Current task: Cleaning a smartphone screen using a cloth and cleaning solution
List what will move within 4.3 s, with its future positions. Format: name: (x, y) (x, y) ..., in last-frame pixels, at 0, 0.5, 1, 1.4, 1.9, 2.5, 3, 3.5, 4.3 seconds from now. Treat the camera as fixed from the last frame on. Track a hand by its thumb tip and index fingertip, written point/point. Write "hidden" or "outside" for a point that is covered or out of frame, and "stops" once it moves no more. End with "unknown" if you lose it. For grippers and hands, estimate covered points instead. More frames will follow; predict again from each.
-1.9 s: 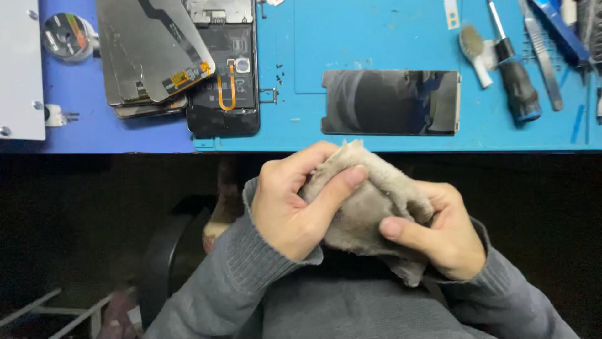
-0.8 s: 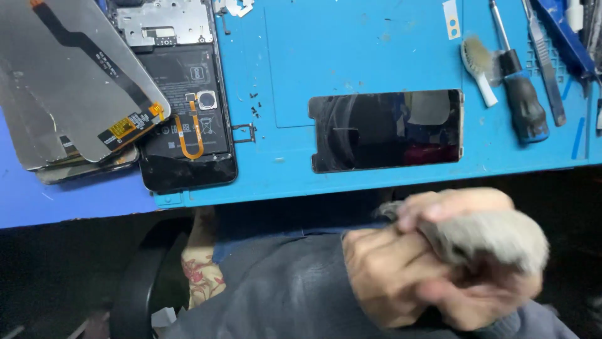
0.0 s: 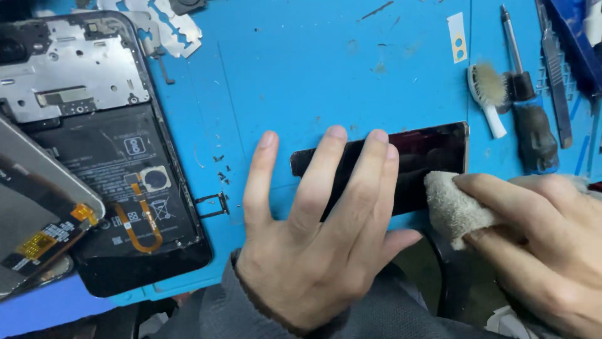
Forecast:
beige cleaning cloth: (458, 207) (433, 194) (418, 211) (414, 204) (372, 222) (388, 164) (363, 173) (343, 199) (370, 174)
black glossy phone screen: (395, 174) (394, 178) (382, 173) (361, 215) (374, 189) (361, 194) (353, 200) (341, 222) (338, 219)
left hand: (427, 232)/(400, 155) (424, 196)/(390, 155) (408, 226)/(364, 148) (384, 299)/(368, 204) (338, 275)/(314, 220) (342, 238)/(302, 206) (330, 260)/(299, 211) (299, 317)/(296, 228) (288, 284)/(308, 224)
right hand: (478, 243)/(465, 203) (457, 236)/(424, 179) (443, 240)/(420, 208) (430, 235)/(407, 196) (405, 249)/(374, 213) (405, 199)/(402, 171) (383, 207)/(361, 169) (370, 233)/(356, 194) (392, 186)/(372, 177)

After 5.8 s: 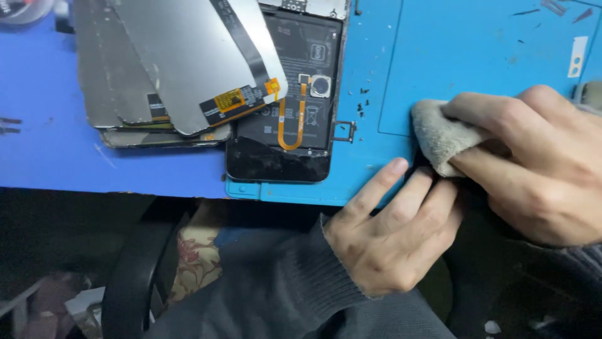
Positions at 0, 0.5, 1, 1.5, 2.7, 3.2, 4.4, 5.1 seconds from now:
beige cleaning cloth: (445, 136) (453, 138) (466, 134) (469, 136) (462, 145) (465, 143) (461, 135) (482, 134)
left hand: (455, 226)/(464, 198) (460, 217)/(467, 197) (458, 216)/(468, 191) (461, 217)/(470, 195) (458, 224)/(465, 201) (458, 214)/(466, 198) (464, 221)/(471, 201) (468, 214)/(477, 194)
right hand: (475, 157)/(444, 134) (514, 142)/(459, 140) (513, 141)/(457, 133) (528, 130)/(469, 136) (497, 148)/(474, 155) (505, 145)/(465, 143) (501, 140)/(463, 139) (519, 145)/(530, 170)

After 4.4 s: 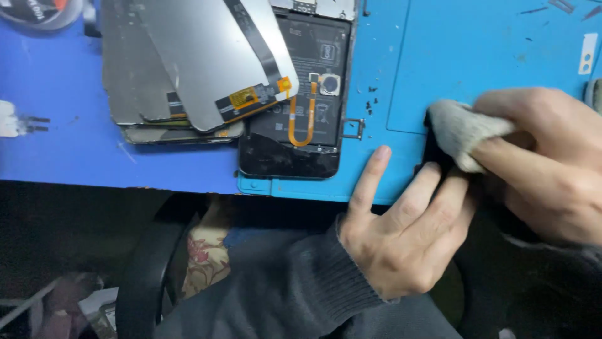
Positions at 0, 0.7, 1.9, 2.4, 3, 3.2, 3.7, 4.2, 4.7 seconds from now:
beige cleaning cloth: (463, 133) (484, 132) (478, 128) (472, 130) (457, 138) (456, 134) (461, 140) (449, 166) (450, 183)
left hand: (466, 216)/(474, 196) (470, 208)/(479, 190) (470, 205)/(476, 187) (473, 209)/(480, 192) (470, 219)/(476, 197) (468, 217)/(472, 197) (458, 222)/(470, 192) (450, 229)/(459, 208) (451, 233)/(453, 217)
right hand: (502, 136)/(465, 137) (521, 142)/(533, 167) (522, 126)/(495, 138) (509, 137)/(481, 136) (503, 152)/(469, 135) (502, 142)/(460, 134) (510, 161)/(449, 132) (497, 189)/(456, 160) (493, 194)/(454, 177)

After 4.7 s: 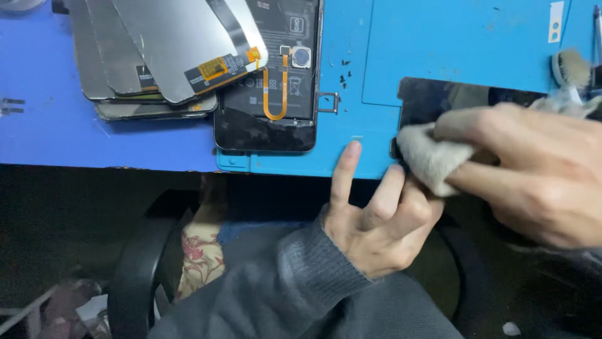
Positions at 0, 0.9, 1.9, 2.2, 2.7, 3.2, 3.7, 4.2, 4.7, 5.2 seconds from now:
beige cleaning cloth: (432, 156) (435, 131) (431, 155) (456, 161) (453, 165) (451, 160) (453, 157) (455, 157) (436, 158) (428, 160)
black glossy phone screen: (471, 126) (466, 126) (460, 122) (466, 122) (473, 125) (463, 123) (468, 122) (460, 118) (471, 119) (474, 117)
left hand: (431, 200)/(435, 188) (425, 196)/(438, 166) (425, 198)/(437, 175) (421, 196)/(428, 179) (431, 198)/(435, 186) (431, 192)/(428, 182) (439, 193)/(437, 184) (428, 193)/(435, 173) (433, 193)/(443, 175) (438, 189)/(446, 175)
right hand: (473, 163)/(435, 150) (481, 122)/(437, 137) (472, 151)/(432, 150) (462, 161)/(457, 151) (470, 168)/(447, 155) (452, 170)/(453, 137) (452, 166)/(456, 141) (453, 175)/(487, 167) (464, 155)/(432, 153) (463, 159)/(399, 155)

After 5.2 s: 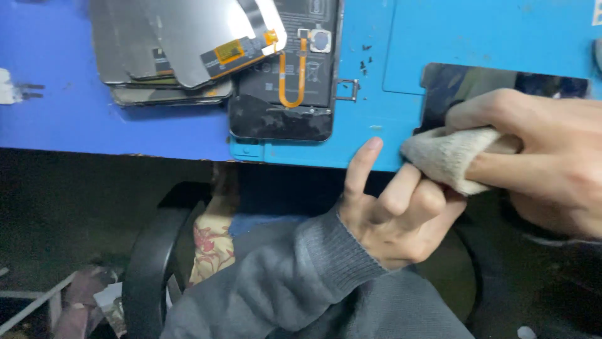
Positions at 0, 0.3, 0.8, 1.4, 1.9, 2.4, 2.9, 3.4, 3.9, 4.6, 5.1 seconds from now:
beige cleaning cloth: (449, 157) (448, 160) (454, 161) (466, 164) (463, 152) (465, 150) (518, 176) (501, 168) (576, 179) (483, 169) (527, 152)
black glossy phone screen: (502, 112) (497, 110) (498, 113) (508, 113) (507, 112) (516, 115) (531, 118) (519, 103) (540, 92) (521, 110) (534, 110)
left hand: (460, 188)/(468, 174) (454, 184)/(468, 168) (451, 192)/(463, 177) (454, 193)/(457, 182) (452, 190)/(457, 178) (464, 191)/(463, 186) (420, 172)/(429, 159) (432, 178)/(431, 149) (468, 188)/(438, 151) (426, 163)/(503, 27) (406, 112)/(502, 30)
right hand: (487, 157)/(418, 151) (484, 153)/(422, 151) (480, 155)/(458, 157) (483, 167)/(451, 154) (530, 165)/(467, 149) (510, 161)/(456, 149) (522, 190)/(523, 193) (498, 182)/(495, 173) (551, 177)/(545, 205) (486, 179)/(494, 149) (556, 196)/(544, 131)

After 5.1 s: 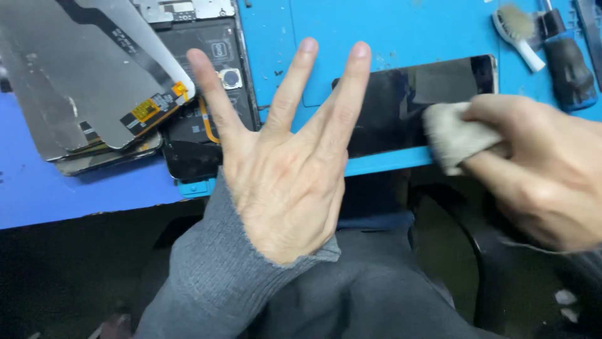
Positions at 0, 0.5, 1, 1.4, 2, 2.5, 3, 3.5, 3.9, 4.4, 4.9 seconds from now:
beige cleaning cloth: (456, 135) (389, 151) (413, 120) (392, 107) (428, 100) (389, 124) (382, 127) (383, 138) (379, 107) (373, 102) (373, 128)
black glossy phone screen: (417, 106) (424, 104) (422, 108) (429, 104) (424, 111) (423, 109) (421, 106) (424, 108) stops
left hand: (321, 126)/(359, 48) (332, 127)/(399, 50) (355, 170)/(348, 18) (360, 173)/(339, 9) (371, 148)/(330, 19) (374, 169)/(324, 20) (367, 149)/(319, 17) (357, 151)/(325, 20) (369, 172)/(325, 2) (369, 164)/(334, 1) (318, 74)/(342, 49)
right hand: (491, 170)/(465, 113) (390, 163)/(386, 118) (424, 141)/(412, 116) (413, 121)/(404, 111) (461, 123)/(428, 97) (414, 139)/(394, 122) (405, 138)/(390, 122) (394, 146)/(393, 123) (398, 116)/(398, 113) (385, 95)/(390, 108) (371, 129)/(373, 121)

